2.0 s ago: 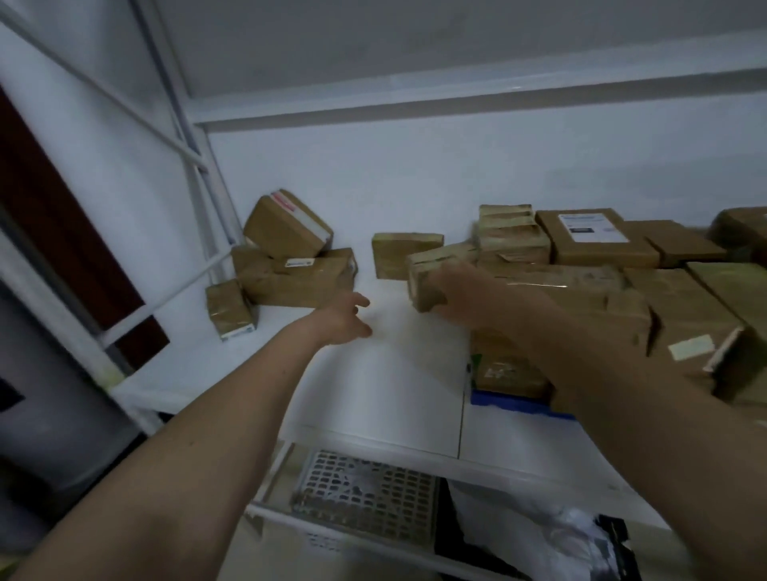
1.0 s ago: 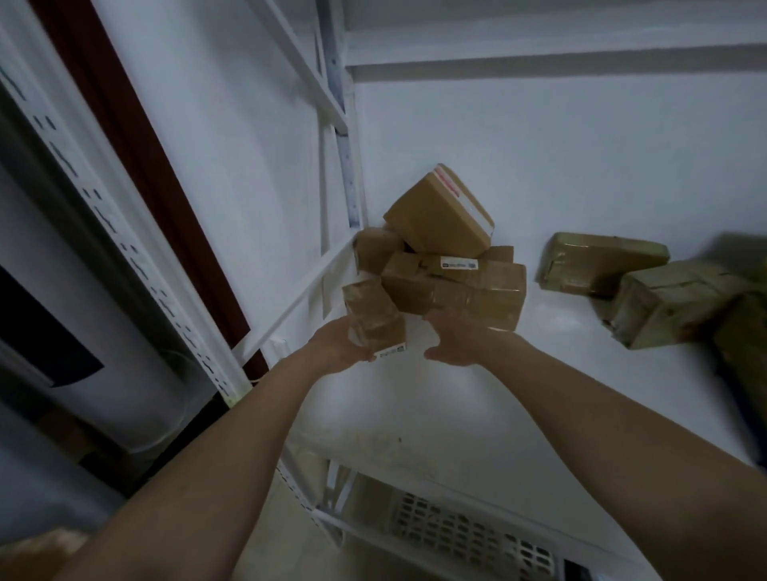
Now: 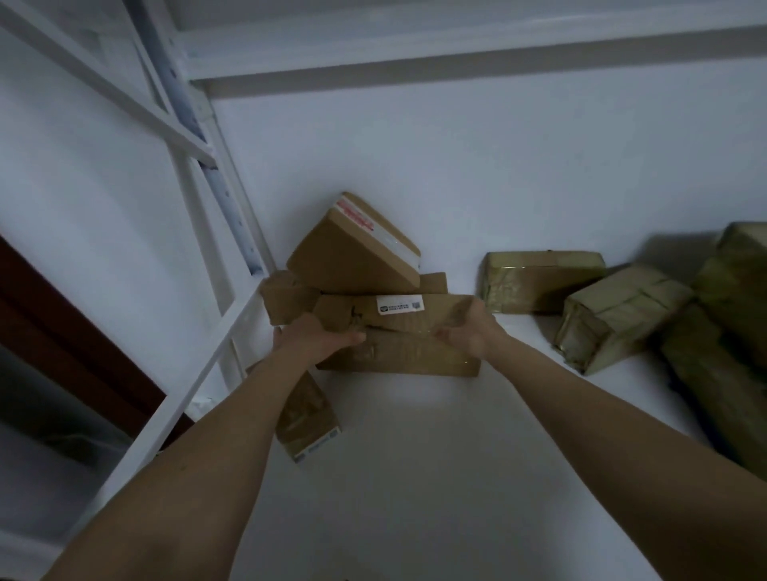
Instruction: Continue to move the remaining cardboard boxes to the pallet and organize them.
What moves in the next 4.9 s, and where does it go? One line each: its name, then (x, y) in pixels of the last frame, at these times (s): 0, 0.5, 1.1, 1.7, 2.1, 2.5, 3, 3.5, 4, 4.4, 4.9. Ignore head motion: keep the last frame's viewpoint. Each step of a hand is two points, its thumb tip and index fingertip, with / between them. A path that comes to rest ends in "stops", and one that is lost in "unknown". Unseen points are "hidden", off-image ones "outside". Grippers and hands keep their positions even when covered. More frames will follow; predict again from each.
long cardboard box with white label: (398, 333) (448, 351) (516, 385) outside outside outside outside outside outside outside outside
left hand: (367, 333)/(319, 321) (401, 346)/(352, 329) (446, 317)/(385, 304) (656, 293)/(571, 292) outside outside outside outside outside outside outside
right hand: (426, 331)/(462, 303) (493, 358)/(576, 305) (623, 462)/(723, 389) outside outside unknown

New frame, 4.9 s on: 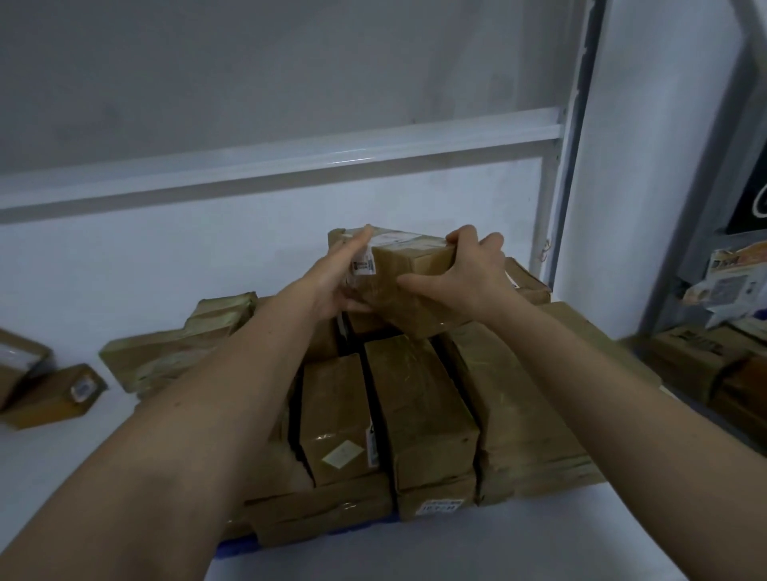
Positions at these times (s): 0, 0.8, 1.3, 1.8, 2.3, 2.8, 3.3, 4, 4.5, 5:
long cardboard box with white label: (399, 276) (443, 257) (451, 254) (450, 260) (456, 260) (448, 263) (412, 268) stops
cardboard box with red and white tape: (17, 363) (17, 363) (17, 363) (17, 363) (17, 363) (17, 363) (17, 363) (17, 363) (17, 363) outside
left hand: (377, 228)/(372, 247) (393, 254)/(368, 263) (415, 290)/(357, 271) (377, 233)/(352, 271) (333, 248)/(330, 282) (328, 290)/(312, 301) (108, 376)/(108, 361) outside outside outside
right hand: (397, 276)/(448, 237) (515, 248)/(527, 205) (514, 248)/(518, 229) (519, 216)/(527, 230) (431, 227)/(444, 196) (393, 256)/(400, 228) (116, 355)/(112, 339) outside outside outside

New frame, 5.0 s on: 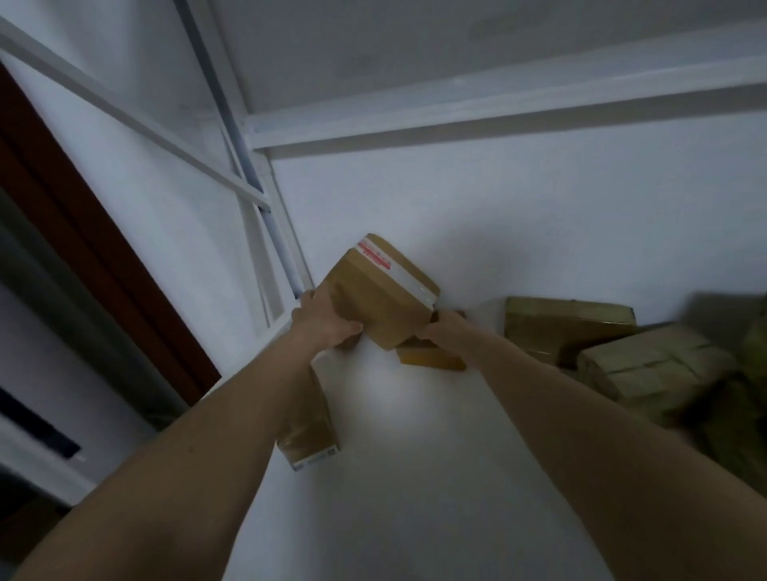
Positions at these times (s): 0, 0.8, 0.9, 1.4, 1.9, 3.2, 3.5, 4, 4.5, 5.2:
cardboard box with red and white tape: (380, 291) (398, 267) (408, 266) (656, 235) hidden hidden hidden hidden hidden hidden
left hand: (365, 325)/(339, 299) (360, 259)/(321, 252) (370, 261)/(329, 250) (654, 322)/(564, 240) unknown
right hand: (414, 332)/(423, 317) (409, 286)/(423, 295) (422, 279)/(444, 291) outside unknown

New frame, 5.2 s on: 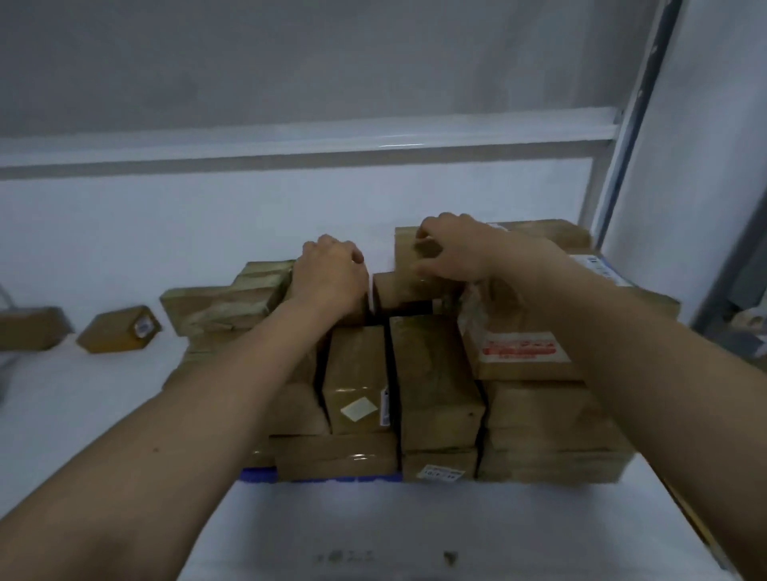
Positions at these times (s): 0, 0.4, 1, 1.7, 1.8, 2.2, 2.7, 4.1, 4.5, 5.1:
worn tape-wrapped cardboard box: (206, 330) (206, 330) (206, 330) (206, 330) (206, 330) (192, 327) (108, 359) (14, 274) (107, 261) (317, 294)
left hand: (360, 259)/(357, 253) (135, 327)/(138, 325) outside (99, 364)/(95, 350) (103, 364)/(101, 350) (110, 365)/(107, 345) (78, 356)/(85, 369) (24, 287)/(50, 266) (91, 228)/(137, 231) (294, 236)/(317, 255)
right hand: (410, 265)/(417, 236) (201, 331)/(223, 295) (25, 440)/(62, 393) (171, 341)/(177, 309) (179, 343)/(183, 310) (168, 341)/(167, 317) (104, 368)/(117, 333) (67, 266)/(99, 264) (153, 222)/(192, 245) (369, 266)/(444, 274)

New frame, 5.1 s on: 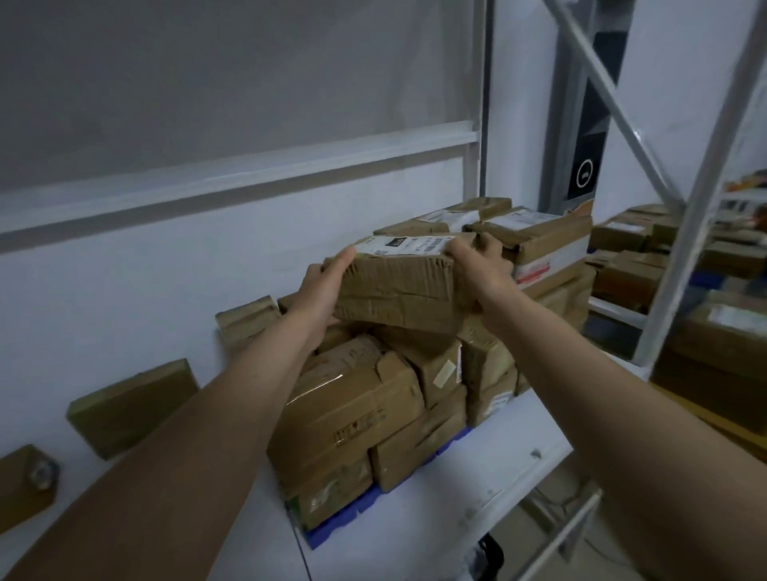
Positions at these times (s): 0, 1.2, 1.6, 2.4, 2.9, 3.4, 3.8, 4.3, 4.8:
worn tape-wrapped cardboard box: (399, 283) (453, 293) (445, 297) stops
left hand: (350, 243)/(343, 265) (428, 261)/(414, 275) (338, 300)/(327, 289) outside outside outside outside outside outside
right hand: (448, 240)/(483, 236) (478, 292)/(511, 271) (353, 300)/(352, 269) outside outside outside outside outside outside

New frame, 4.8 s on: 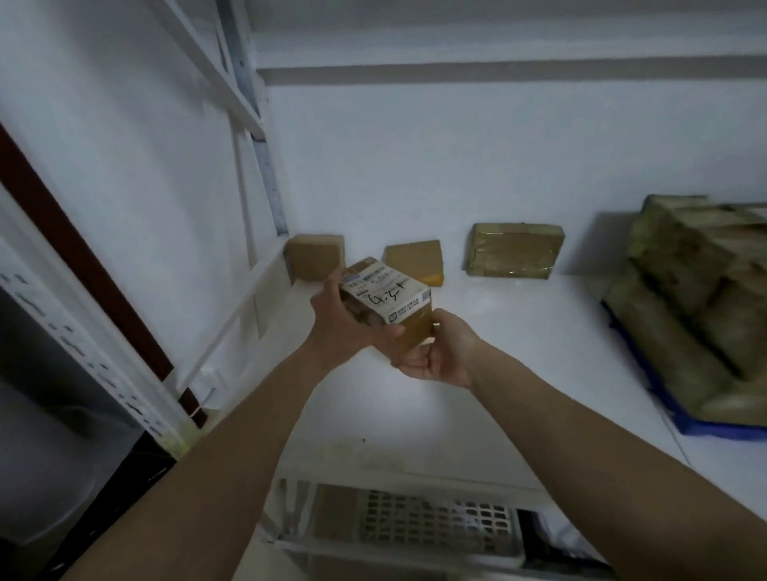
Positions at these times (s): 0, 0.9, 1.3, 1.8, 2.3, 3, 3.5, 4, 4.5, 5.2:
small narrow box with handwritten label: (387, 307) (652, 216) outside outside outside outside hidden hidden hidden hidden
left hand: (405, 333)/(349, 271) (655, 276)/(645, 216) outside outside outside (568, 270)/(536, 259) (404, 336)/(372, 315) (382, 315)/(351, 285) (406, 290)/(373, 267) (420, 287)/(395, 267)
right hand: (427, 322)/(401, 335) (634, 232)/(641, 233) outside outside outside (596, 262)/(580, 237) (453, 325)/(448, 294) (447, 310)/(447, 284) (439, 288)/(447, 265) (435, 280)/(447, 262)

